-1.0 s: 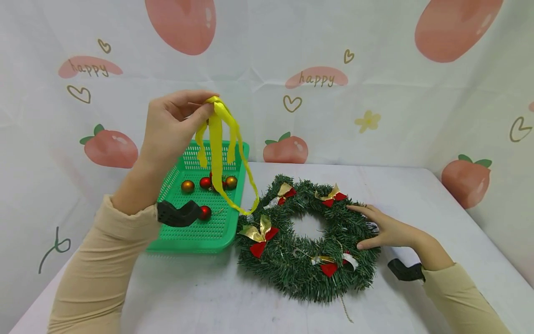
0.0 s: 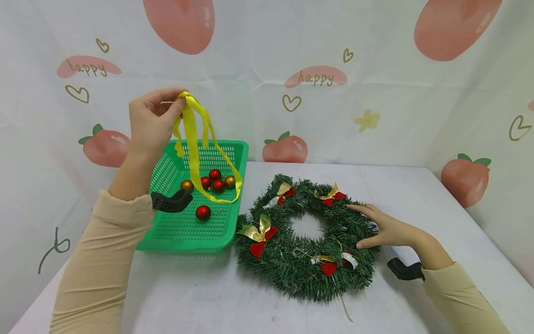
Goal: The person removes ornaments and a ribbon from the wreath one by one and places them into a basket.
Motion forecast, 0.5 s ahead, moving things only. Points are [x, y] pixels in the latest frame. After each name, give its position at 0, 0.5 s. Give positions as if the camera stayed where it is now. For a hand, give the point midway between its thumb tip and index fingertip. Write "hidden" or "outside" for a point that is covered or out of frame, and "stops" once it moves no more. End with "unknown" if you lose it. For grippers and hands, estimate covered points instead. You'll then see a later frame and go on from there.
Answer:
left hand: [184, 92] [186, 107]

